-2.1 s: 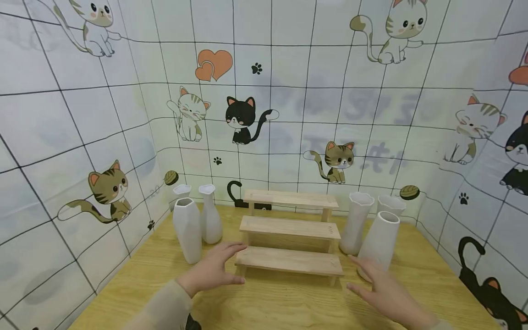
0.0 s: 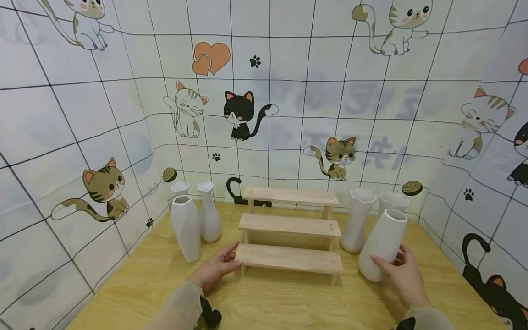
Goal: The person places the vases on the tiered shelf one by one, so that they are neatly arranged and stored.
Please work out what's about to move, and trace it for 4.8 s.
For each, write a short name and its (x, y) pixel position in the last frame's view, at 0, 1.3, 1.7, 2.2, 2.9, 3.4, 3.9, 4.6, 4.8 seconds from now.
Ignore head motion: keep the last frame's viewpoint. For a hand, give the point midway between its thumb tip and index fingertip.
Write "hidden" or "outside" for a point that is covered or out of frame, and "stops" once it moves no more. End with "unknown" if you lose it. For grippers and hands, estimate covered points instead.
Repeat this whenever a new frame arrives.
white tapered vase with round mouth: (384, 245) (365, 236) (355, 234) (343, 233) (330, 232) (321, 231) (314, 231) (307, 230) (306, 230)
right hand: (392, 249) (371, 239) (359, 238) (348, 236) (334, 235) (327, 235) (320, 234) (310, 233) (310, 233)

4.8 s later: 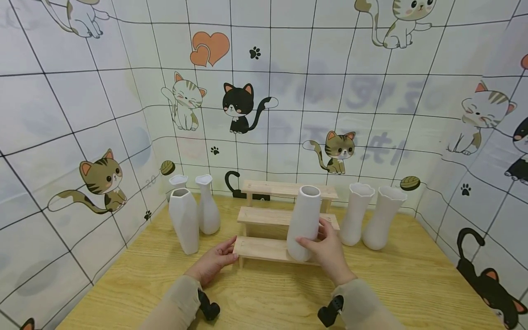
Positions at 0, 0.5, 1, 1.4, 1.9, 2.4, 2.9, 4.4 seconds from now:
left hand: (240, 246) (240, 246) (239, 246) (240, 246) (240, 246) (239, 246) (238, 246) (189, 229)
right hand: (309, 227) (310, 227) (319, 233) (338, 240) (340, 250) stops

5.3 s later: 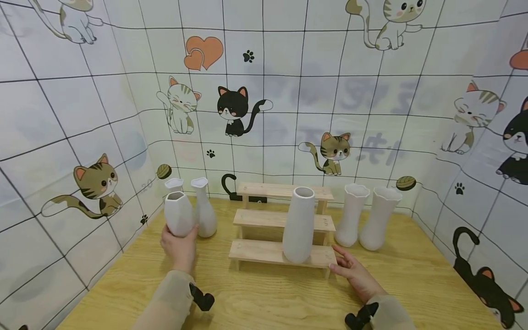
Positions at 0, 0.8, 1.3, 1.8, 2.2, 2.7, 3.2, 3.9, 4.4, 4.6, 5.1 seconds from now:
white faceted vase: (180, 225) (183, 225) (190, 222) (203, 216) (219, 212) (241, 212) (248, 215) (254, 218) (258, 220) (261, 220) (264, 219)
left hand: (184, 224) (189, 228) (199, 224) (210, 218) (227, 216) (247, 216) (254, 218) (259, 221) (263, 222) (266, 222) (270, 221)

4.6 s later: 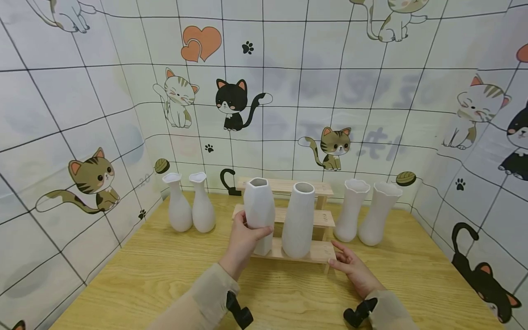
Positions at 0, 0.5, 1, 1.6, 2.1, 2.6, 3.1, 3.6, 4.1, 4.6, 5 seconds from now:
left hand: (265, 218) (269, 218) (271, 219) (271, 220) (252, 228) (204, 217) (171, 211) (167, 207) (174, 206) (178, 208) (181, 209)

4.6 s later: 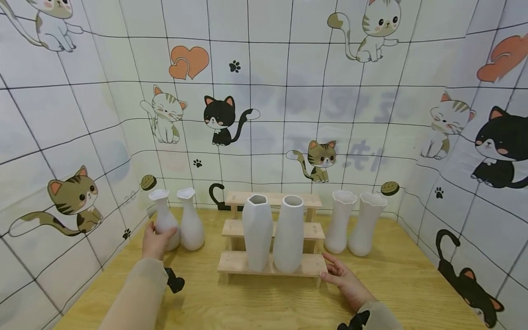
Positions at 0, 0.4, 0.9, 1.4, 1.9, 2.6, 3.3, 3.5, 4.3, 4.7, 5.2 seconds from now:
white narrow-necked vase with flared rim: (165, 221) (166, 221) (165, 223) (163, 226) (164, 229) (179, 228) (201, 221) (206, 215) (223, 207) (227, 206) (231, 204)
left hand: (165, 224) (169, 225) (169, 228) (168, 231) (168, 233) (185, 234) (208, 227) (213, 223) (229, 214) (234, 212) (237, 210)

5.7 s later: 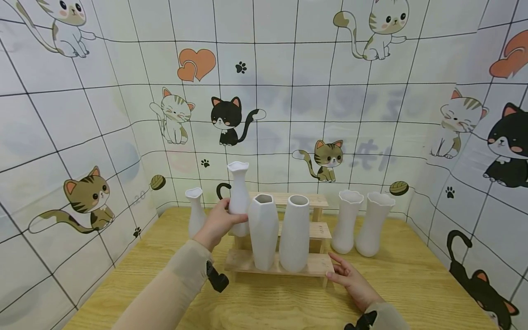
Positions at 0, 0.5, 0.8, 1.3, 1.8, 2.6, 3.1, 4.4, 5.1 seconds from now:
white narrow-necked vase with flared rim: (239, 202) (242, 200) (244, 200) (247, 198) stops
left hand: (246, 209) (249, 207) (251, 207) (253, 207) (256, 206) (253, 207) (253, 208) (229, 234) (233, 256)

